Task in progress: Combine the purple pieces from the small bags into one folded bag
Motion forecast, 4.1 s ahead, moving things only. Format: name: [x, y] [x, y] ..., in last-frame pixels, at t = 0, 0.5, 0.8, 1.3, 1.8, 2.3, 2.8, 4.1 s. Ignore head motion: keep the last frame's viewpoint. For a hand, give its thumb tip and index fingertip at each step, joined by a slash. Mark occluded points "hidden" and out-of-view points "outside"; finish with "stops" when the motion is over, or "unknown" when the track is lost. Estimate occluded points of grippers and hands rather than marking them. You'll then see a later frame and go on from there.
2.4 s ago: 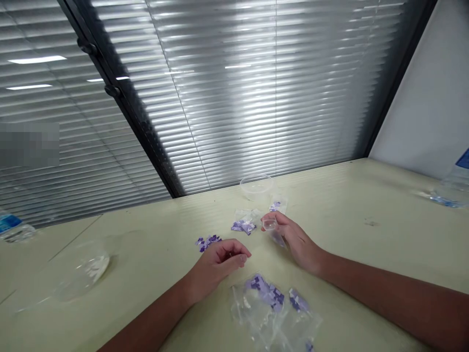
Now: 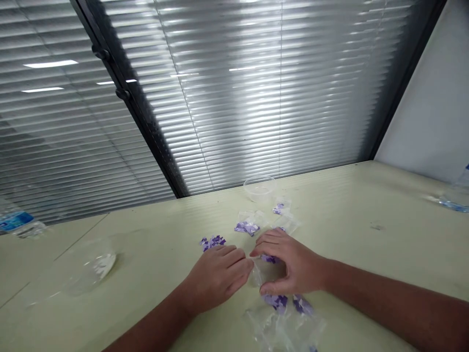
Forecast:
small clear bag of purple pieces: [265, 268] [270, 261] [267, 259] [267, 256] [267, 258] [265, 255] [264, 254] [261, 244]
left hand: [246, 271]/[249, 271] [208, 222]/[208, 227] [218, 243]/[215, 237] [213, 231]/[208, 238] [251, 253]/[247, 262] [248, 252]/[247, 262] [246, 260]/[251, 245] [252, 268]/[262, 252]
right hand: [262, 300]/[250, 260] [260, 281]/[262, 257] [261, 276]/[260, 252] [261, 271]/[262, 251] [261, 277]/[260, 252] [261, 271]/[257, 246] [260, 270]/[259, 244] [269, 245]/[257, 228]

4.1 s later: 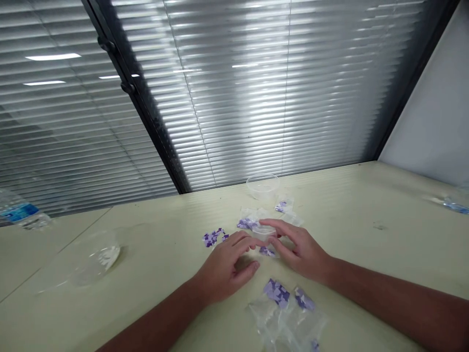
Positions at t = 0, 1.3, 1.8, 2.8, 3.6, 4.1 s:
small clear bag of purple pieces: [265, 240] hidden [268, 221] stops
small clear bag of purple pieces: [270, 304] [261, 258] [271, 261] [272, 262] [271, 257] [270, 256]
left hand: [255, 263]/[266, 248] [248, 272]/[263, 273] [254, 262]/[257, 266] [254, 262]/[258, 266] [222, 226]/[221, 230] [208, 241]/[215, 228]
right hand: [272, 241]/[261, 224] [269, 252]/[262, 247] [266, 293]/[253, 248] [266, 293]/[256, 252] [263, 277]/[258, 251] [263, 276]/[259, 249]

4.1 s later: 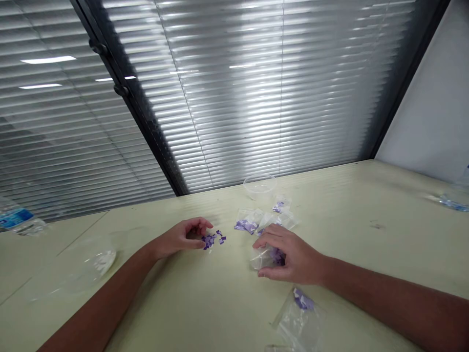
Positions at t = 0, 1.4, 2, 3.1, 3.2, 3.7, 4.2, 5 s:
small clear bag of purple pieces: [267, 258] [270, 256] [268, 257] [269, 253] [268, 251] [267, 246] [267, 252] [264, 230]
left hand: [205, 245]/[212, 231] [255, 254]/[246, 257] [254, 262]/[248, 265] [253, 257]/[252, 266] [252, 258]/[257, 260] [247, 254]/[249, 254] [250, 257]/[250, 256] [245, 253]/[249, 254]
right hand: [260, 279]/[256, 252] [259, 278]/[256, 250] [260, 278]/[256, 250] [263, 261]/[258, 248] [266, 257]/[258, 248] [274, 238]/[275, 238] [264, 261]/[263, 254] [273, 234]/[282, 240]

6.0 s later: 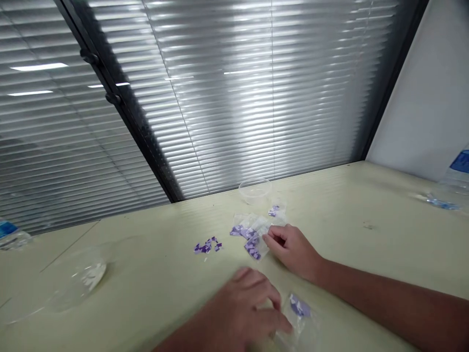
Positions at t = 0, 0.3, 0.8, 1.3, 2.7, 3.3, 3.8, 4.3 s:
small clear bag of purple pieces: [256, 244] [257, 246] [244, 240] [233, 242] stops
small clear bag of purple pieces: [296, 318] [274, 274] [255, 261] [258, 264] [267, 273] [265, 273] [266, 268] [266, 262]
small clear bag of purple pieces: hidden [279, 316] [259, 291] [261, 297] [257, 298] stops
small clear bag of purple pieces: hidden [288, 338] [264, 328] stops
left hand: [285, 349]/[290, 331] [281, 348]/[291, 306] [241, 285]/[260, 277] [253, 289]/[265, 291] [252, 281]/[267, 281] [256, 270]/[248, 285] [254, 269]/[248, 287] [212, 229]/[211, 232]
right hand: [266, 236]/[282, 248] [267, 239]/[282, 249] [265, 245]/[270, 253] [265, 243]/[257, 240] [260, 308]/[250, 266] [256, 308]/[249, 262] [258, 298]/[252, 259] [258, 289]/[253, 256]

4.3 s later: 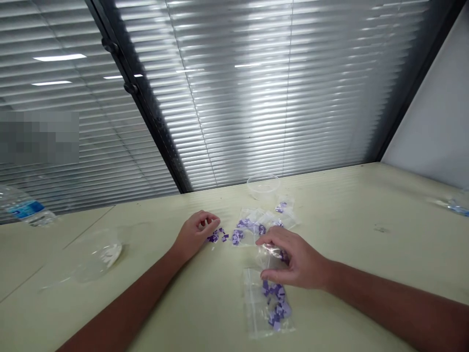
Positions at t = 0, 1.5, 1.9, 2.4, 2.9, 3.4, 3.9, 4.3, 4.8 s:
small clear bag of purple pieces: [272, 255] [273, 255] [273, 252] [276, 250] [277, 252] [278, 240] [271, 235] [261, 243] [256, 241]
left hand: [219, 220]/[218, 223] [212, 219]/[210, 226] [247, 239]/[244, 245] [249, 239]/[255, 247] [221, 233]/[225, 220] [222, 228]/[223, 219] [223, 229]/[224, 224] [224, 229]/[225, 224] [228, 234]/[231, 226]
right hand: [264, 280]/[259, 248] [265, 279]/[258, 249] [263, 279]/[258, 244] [263, 277]/[258, 243] [263, 276]/[259, 242] [263, 255]/[264, 230] [266, 253]/[269, 226] [261, 255]/[263, 233] [271, 232]/[272, 208]

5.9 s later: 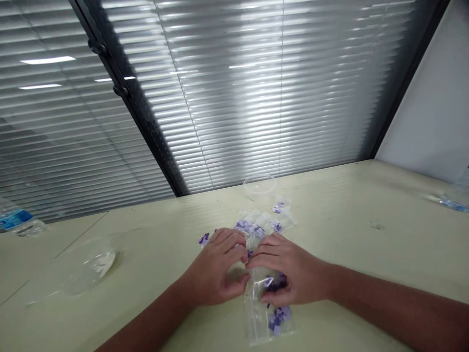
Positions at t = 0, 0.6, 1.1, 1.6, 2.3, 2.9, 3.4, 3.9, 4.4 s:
small clear bag of purple pieces: [266, 284] [265, 279] [265, 269] [267, 271] [265, 265] stops
left hand: [245, 273]/[246, 264] [252, 274]/[239, 273] [251, 261]/[237, 277] [255, 267]/[244, 282] unknown
right hand: [264, 304]/[248, 272] [261, 290]/[248, 276] [260, 306]/[247, 254] [261, 300]/[251, 258] [259, 290]/[251, 258] stops

